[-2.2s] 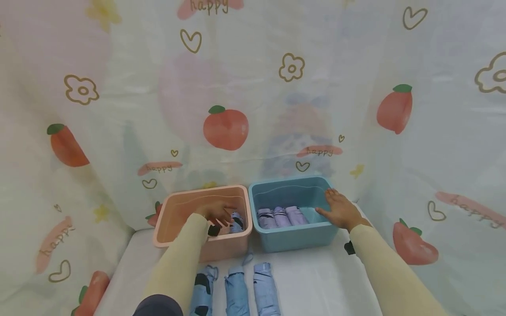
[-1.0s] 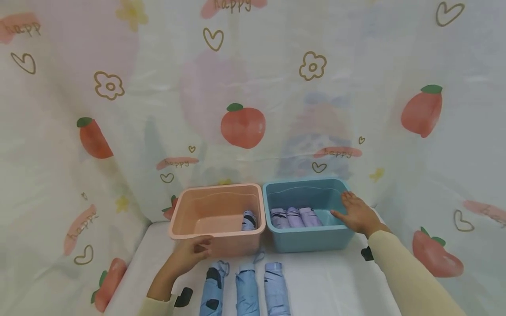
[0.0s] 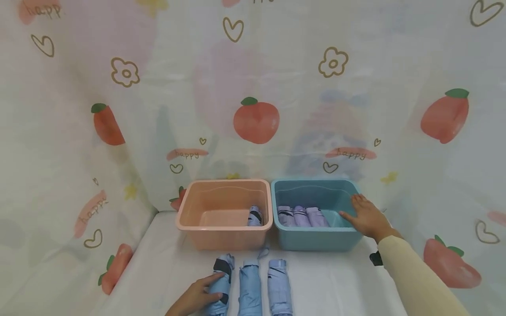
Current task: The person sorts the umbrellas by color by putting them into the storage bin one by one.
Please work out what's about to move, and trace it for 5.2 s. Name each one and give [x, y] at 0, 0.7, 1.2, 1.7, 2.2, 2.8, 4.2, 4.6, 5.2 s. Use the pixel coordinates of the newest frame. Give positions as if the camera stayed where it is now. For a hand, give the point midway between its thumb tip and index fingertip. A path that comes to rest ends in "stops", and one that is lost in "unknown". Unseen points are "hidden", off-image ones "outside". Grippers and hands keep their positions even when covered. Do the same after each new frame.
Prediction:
blue folded umbrella with black patches: [221, 284] [217, 279] [218, 215] [221, 204] [220, 208] [228, 214] hidden [240, 217] [236, 218]
left hand: [234, 282] [230, 279] [231, 217] [238, 200] [237, 206] [240, 215] unknown

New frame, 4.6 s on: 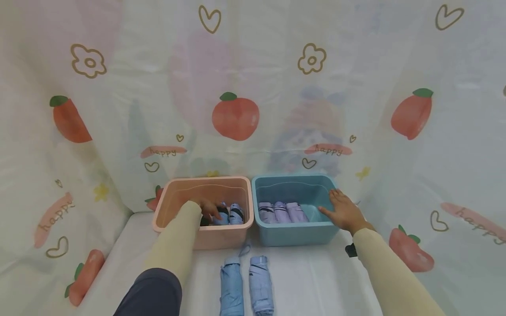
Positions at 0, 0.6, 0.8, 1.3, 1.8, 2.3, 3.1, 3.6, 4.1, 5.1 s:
sky-blue folded umbrella: [232, 288] [232, 288] [232, 288] [232, 288] [232, 288] [232, 288] [226, 285] [201, 253] [187, 206] [192, 214]
left hand: [233, 212] [230, 204] [226, 210] [223, 231] [231, 272] [244, 282] [243, 282] [219, 253] [207, 205] [206, 214]

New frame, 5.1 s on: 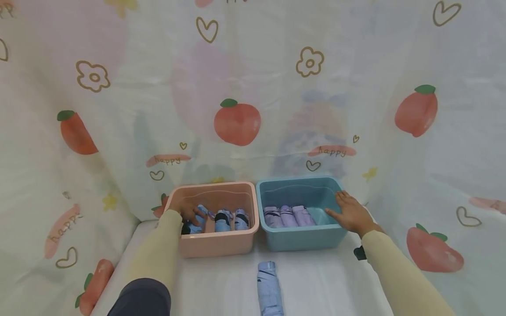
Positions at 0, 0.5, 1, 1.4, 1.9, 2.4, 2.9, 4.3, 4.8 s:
sky-blue folded umbrella: [198, 220] [202, 222] [203, 223] [208, 223] [212, 222] stops

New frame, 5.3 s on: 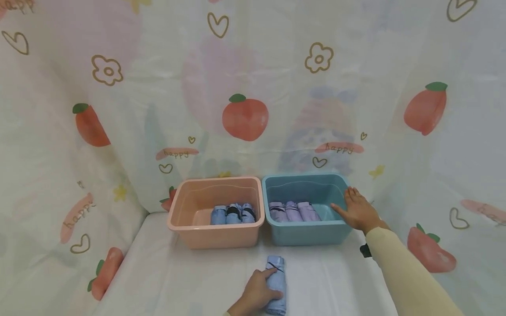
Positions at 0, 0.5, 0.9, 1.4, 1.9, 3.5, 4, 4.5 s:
pale periwinkle folded umbrella: [276, 284] [268, 286] [237, 268] [210, 214] [201, 205] hidden hidden [204, 218]
left hand: [289, 281] [282, 282] [252, 266] [222, 214] [216, 205] unknown

